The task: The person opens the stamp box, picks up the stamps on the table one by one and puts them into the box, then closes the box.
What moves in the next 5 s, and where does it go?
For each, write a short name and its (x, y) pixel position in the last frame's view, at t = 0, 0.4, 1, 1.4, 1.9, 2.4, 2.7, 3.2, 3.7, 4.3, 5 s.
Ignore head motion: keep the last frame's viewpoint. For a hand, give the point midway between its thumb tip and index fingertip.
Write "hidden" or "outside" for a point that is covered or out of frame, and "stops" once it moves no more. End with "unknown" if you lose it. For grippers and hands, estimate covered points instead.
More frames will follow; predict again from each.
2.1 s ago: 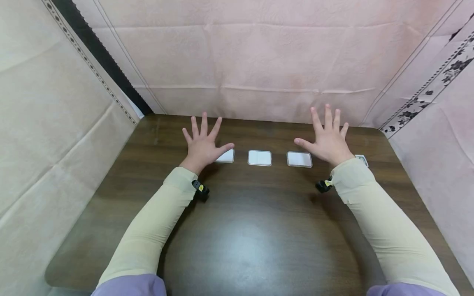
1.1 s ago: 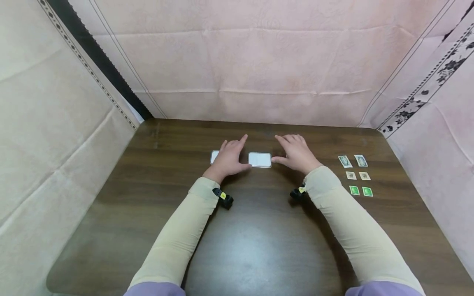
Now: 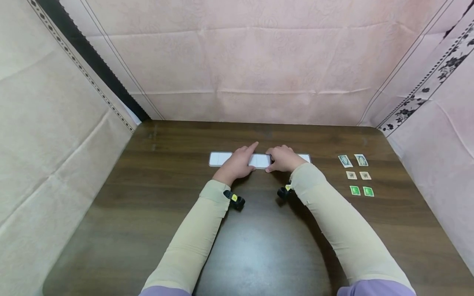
clear plastic box lid: (260, 161) (260, 161) (261, 160) (260, 158) (259, 158) (260, 158) (259, 160) (259, 160) (260, 154) (259, 144) (259, 141)
left hand: (255, 155) (255, 155) (253, 159) (253, 160) (252, 159) (252, 160) (252, 161) (252, 161) (252, 154) (251, 144) (251, 143)
right hand: (264, 162) (264, 162) (266, 161) (265, 161) (264, 160) (265, 161) (265, 162) (265, 163) (263, 157) (264, 146) (263, 142)

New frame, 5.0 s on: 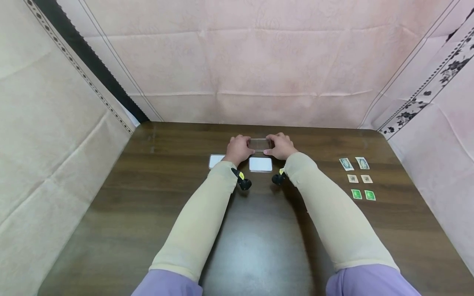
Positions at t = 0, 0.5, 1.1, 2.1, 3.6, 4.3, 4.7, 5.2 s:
clear plastic box lid: (305, 163) (305, 163) (305, 163) (301, 164) (302, 162) (297, 147) stops
left hand: (251, 146) (251, 145) (258, 141) (289, 163) (291, 167) (288, 150) stops
right hand: (264, 145) (263, 144) (280, 143) (304, 163) (306, 164) (303, 148) stops

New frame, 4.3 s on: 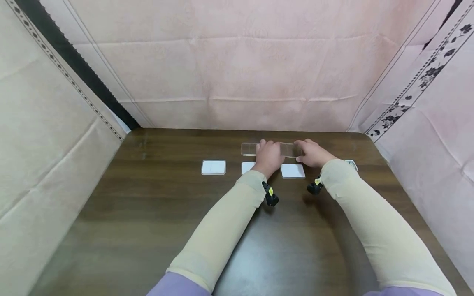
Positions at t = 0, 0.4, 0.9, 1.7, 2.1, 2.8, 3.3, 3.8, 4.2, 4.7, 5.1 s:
left hand: (280, 154) (279, 155) (280, 155) (266, 147) (240, 150) (208, 160) (205, 166) (207, 169) (207, 170) stops
right hand: (294, 151) (292, 149) (291, 150) (292, 147) (283, 149) (247, 157) (220, 166) (218, 169) stops

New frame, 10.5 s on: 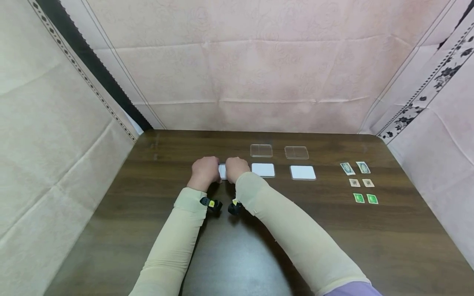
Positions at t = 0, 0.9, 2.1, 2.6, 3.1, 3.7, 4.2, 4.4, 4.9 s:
clear plastic box lid: (222, 171) (223, 161) (226, 151) stops
left hand: (218, 175) (216, 165) (220, 153) (219, 151) (217, 148) (215, 162) (216, 170) stops
right hand: (227, 174) (226, 166) (228, 153) (229, 151) (232, 149) (274, 155) (322, 154) (337, 156) (346, 165)

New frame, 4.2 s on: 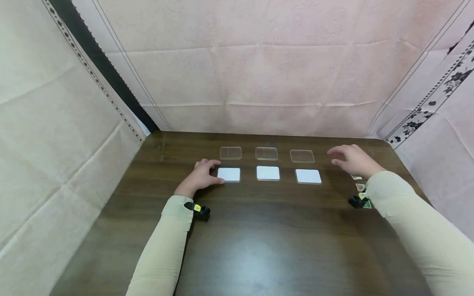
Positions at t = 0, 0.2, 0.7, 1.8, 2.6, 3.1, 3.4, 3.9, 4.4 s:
white-bordered blue-green stamp: (356, 177) (356, 177) (356, 177) (354, 173) (354, 172) (354, 171) (354, 170) (353, 169) (343, 165)
right hand: (328, 157) (343, 159) (352, 169) (354, 173) (354, 171) (354, 169) (355, 168) (355, 165) (345, 161)

